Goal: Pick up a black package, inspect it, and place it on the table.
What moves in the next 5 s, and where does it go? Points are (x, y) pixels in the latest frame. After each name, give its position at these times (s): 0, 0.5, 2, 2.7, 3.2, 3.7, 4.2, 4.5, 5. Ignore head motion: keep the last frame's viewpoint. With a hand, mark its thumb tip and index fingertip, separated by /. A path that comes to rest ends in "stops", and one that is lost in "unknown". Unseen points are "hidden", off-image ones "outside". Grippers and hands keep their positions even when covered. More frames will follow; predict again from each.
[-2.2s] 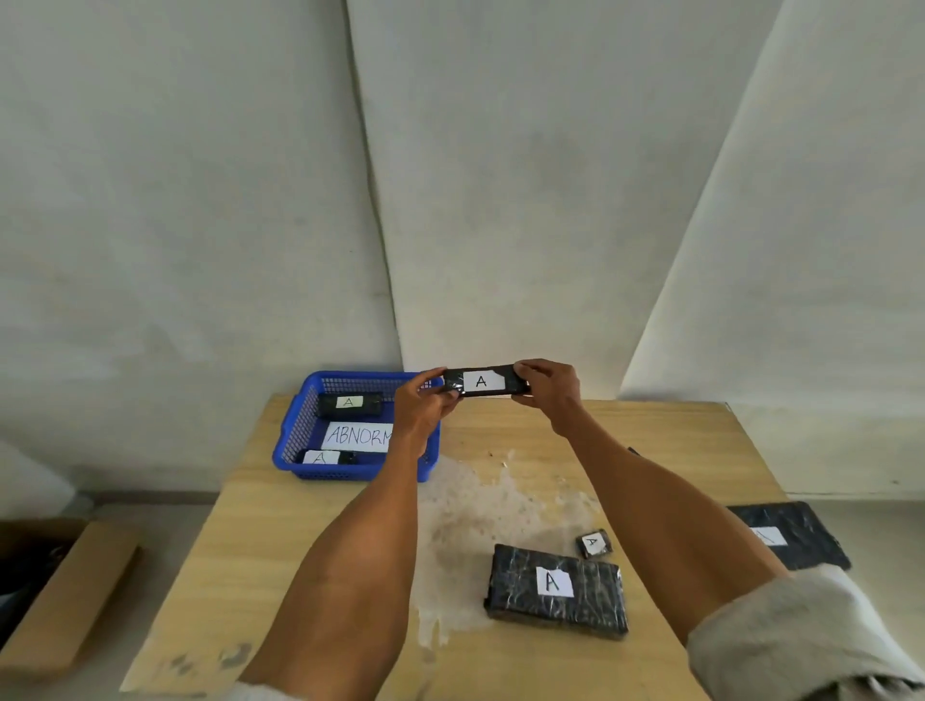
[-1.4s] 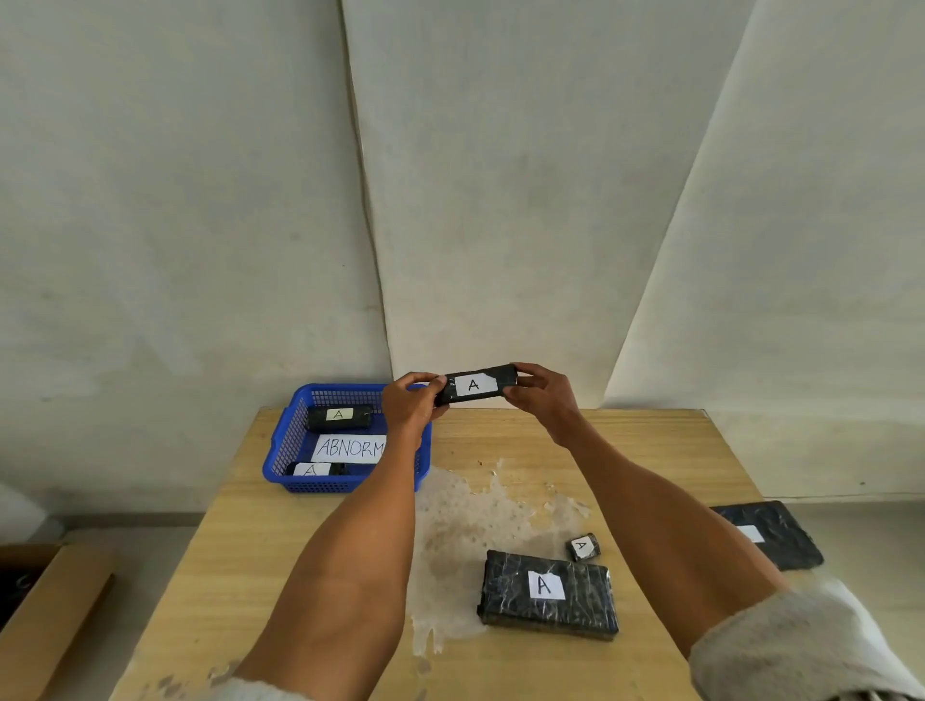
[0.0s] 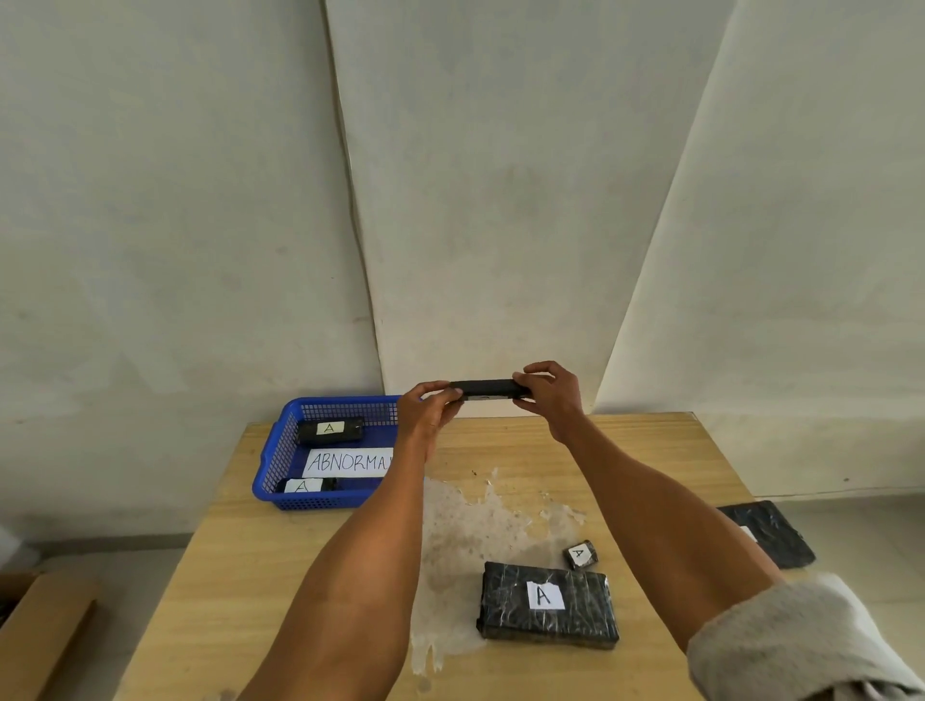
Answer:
left hand: (462, 395)/(453, 386) (453, 393)/(443, 387) (457, 393)/(450, 381) (458, 387)/(452, 381) (466, 394)/(460, 383) (461, 384)/(456, 379) (474, 403)/(469, 382) (473, 404)/(467, 382) (470, 380)/(468, 372)
right hand: (514, 378)/(522, 378) (506, 382)/(514, 374) (511, 381)/(519, 378) (514, 386)/(518, 378) (521, 379)/(525, 382) (517, 389)/(524, 379) (532, 375)/(542, 379) (530, 377)/(541, 380) (529, 395)/(530, 385)

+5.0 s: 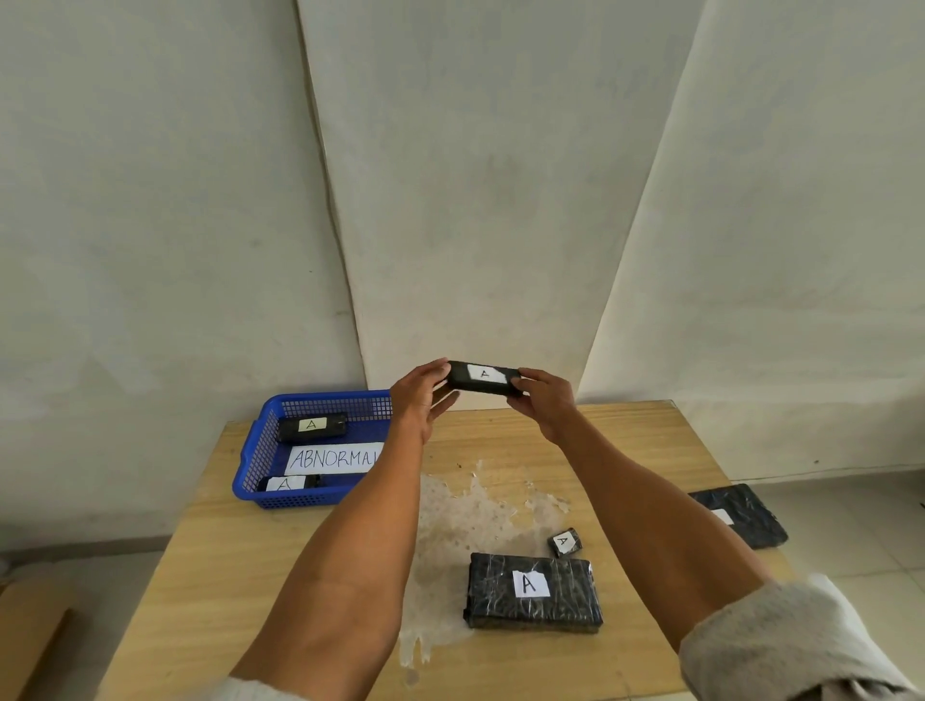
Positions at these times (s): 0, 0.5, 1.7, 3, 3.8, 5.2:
small slim black package with white A label: (484, 377) (502, 375) (474, 371) (533, 447) (566, 414) (556, 408)
left hand: (453, 372)/(451, 365) (490, 369)/(486, 360) (460, 388)/(460, 394) (525, 463)/(523, 437) (561, 423)/(558, 405) (543, 444)/(537, 423)
right hand: (513, 386)/(514, 376) (513, 390)/(510, 392) (493, 355)/(498, 343) (579, 459)/(575, 456) (598, 531)/(599, 513) (600, 529)/(601, 510)

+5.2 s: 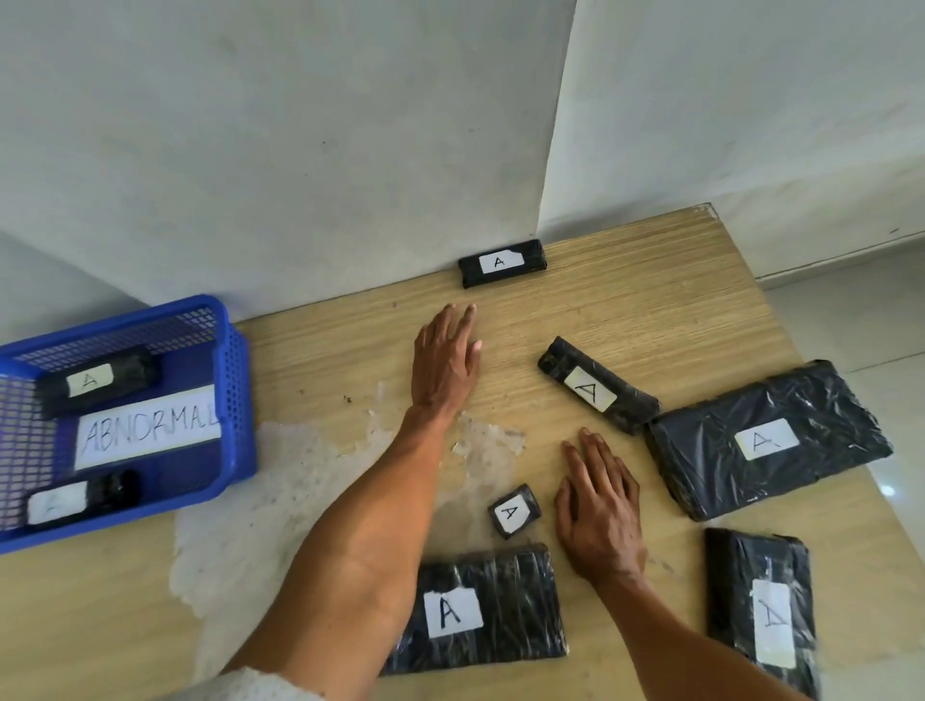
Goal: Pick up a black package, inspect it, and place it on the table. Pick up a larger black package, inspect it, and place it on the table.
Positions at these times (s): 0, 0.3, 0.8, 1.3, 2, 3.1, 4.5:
large black plastic-wrapped box with A label: (470, 610) (470, 610) (459, 601) (383, 538) (178, 439) (158, 448) (160, 451)
left hand: (476, 340)/(465, 304) (420, 472)/(405, 435) (398, 608)/(352, 588) (298, 600)/(253, 521) (61, 591)/(1, 455) outside outside
right hand: (567, 482)/(571, 442) (567, 495)/(568, 455) (516, 594)/(544, 597) (433, 544)/(496, 526) (263, 347)/(316, 357) (260, 509)/(291, 364) (259, 352)/(322, 355)

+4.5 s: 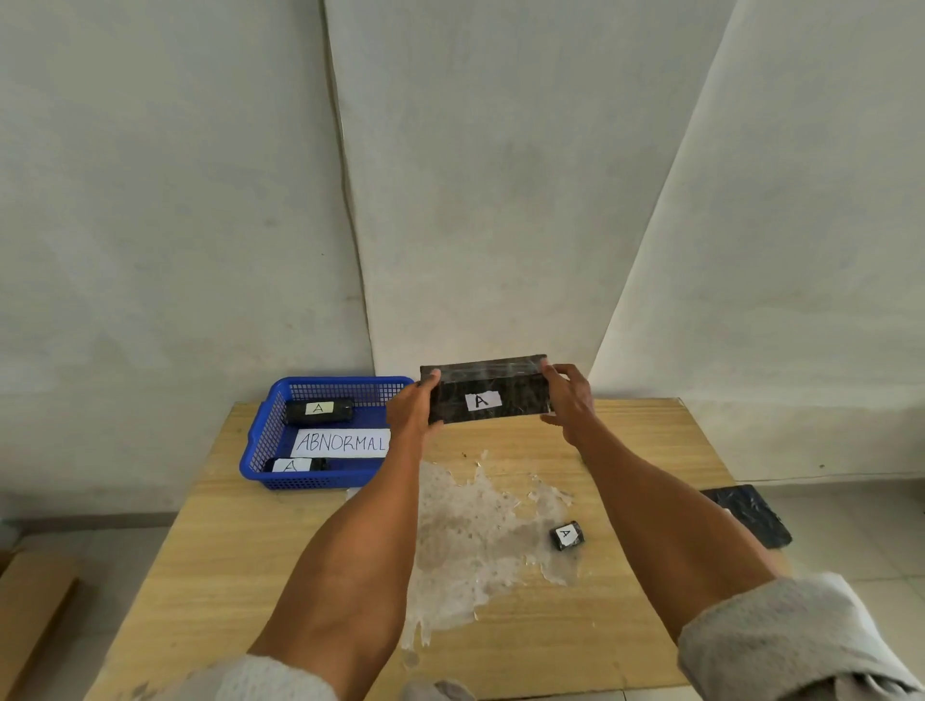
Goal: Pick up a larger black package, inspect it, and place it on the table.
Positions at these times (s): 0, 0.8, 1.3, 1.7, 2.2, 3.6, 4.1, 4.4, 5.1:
large black plastic-wrapped box with A label: (486, 390) (490, 385) (495, 388) (494, 383) (504, 377) (500, 385) (503, 382) (494, 380) (495, 379)
left hand: (440, 377)/(438, 390) (433, 361)/(427, 386) (441, 372)/(432, 389) (449, 386)/(437, 384) (453, 403)/(440, 388) (456, 385)/(446, 386) (457, 389)/(447, 384) (440, 366)/(433, 390) (447, 377)/(440, 381)
right hand: (542, 359)/(545, 372) (528, 381)/(552, 381) (537, 390)/(560, 383) (555, 370)/(554, 389) (560, 352)/(566, 388) (554, 364)/(561, 392) (552, 365)/(563, 396) (534, 383)/(552, 381) (541, 382)/(552, 382)

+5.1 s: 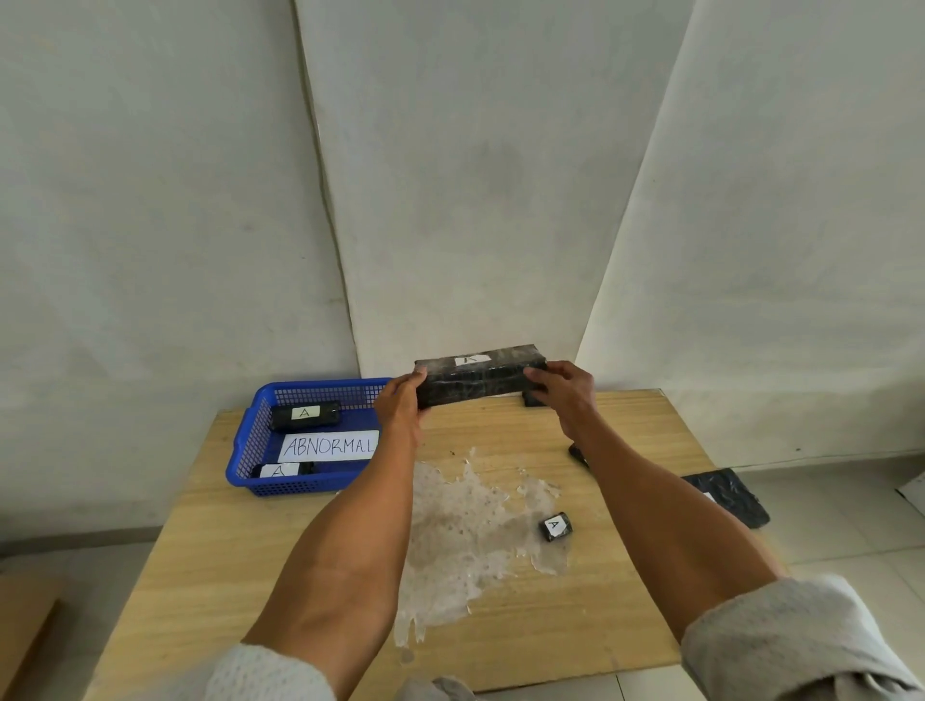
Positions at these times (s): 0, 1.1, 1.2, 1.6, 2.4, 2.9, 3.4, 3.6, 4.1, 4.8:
large black plastic-wrapped box with A label: (478, 374) (481, 376) (483, 374) (487, 372) (487, 365) (493, 361) (455, 352) (448, 354) (452, 362) (456, 368)
left hand: (431, 375)/(424, 379) (440, 377)/(422, 380) (440, 372)/(425, 375) (449, 349)/(449, 348) (444, 344)/(444, 344) (444, 347)/(442, 333) (425, 388)/(422, 391) (420, 397)/(423, 396) (422, 400)/(423, 400) (416, 397)/(415, 397)
right hand: (524, 375)/(534, 375) (511, 393)/(538, 371) (516, 387)/(541, 371) (528, 395)/(523, 394) (530, 389)/(529, 388) (534, 380)/(538, 382) (500, 328)/(512, 308) (480, 342)/(483, 303) (484, 330)/(497, 298) (497, 335)/(492, 331)

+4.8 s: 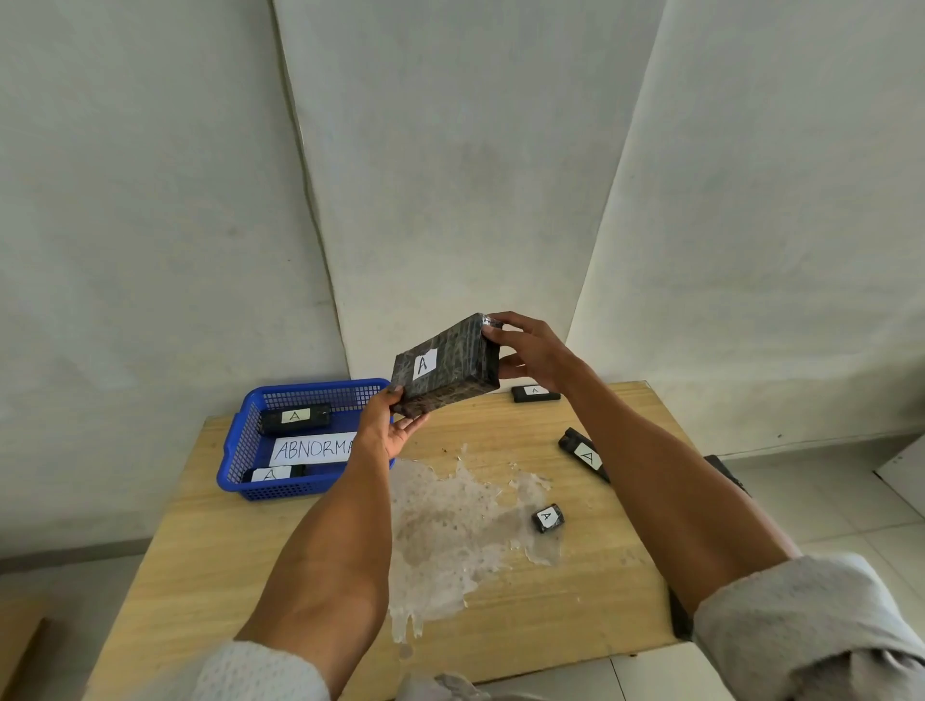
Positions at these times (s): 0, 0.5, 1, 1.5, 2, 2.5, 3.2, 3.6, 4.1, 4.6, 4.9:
large black plastic-wrapped box with A label: (445, 364) (443, 360) (446, 353) (472, 374) (461, 411) (462, 425) (442, 403) (431, 405) stops
left hand: (407, 394)/(406, 395) (410, 394)/(407, 396) (412, 379)/(396, 370) (434, 394)/(412, 369) (426, 433)/(411, 413) (433, 436)/(413, 417) (424, 413)/(404, 395) (440, 463)/(426, 445) (439, 464)/(425, 446) (444, 488)/(431, 468) (454, 515)/(439, 489)
right hand: (485, 330)/(480, 327) (480, 351)/(488, 310) (494, 364)/(506, 336) (518, 392)/(525, 371) (483, 443)/(521, 389) (483, 447)/(502, 413) (462, 424)/(479, 398) (454, 424)/(469, 397) (454, 422)/(477, 399) (474, 459)/(483, 439) (509, 495)/(512, 474)

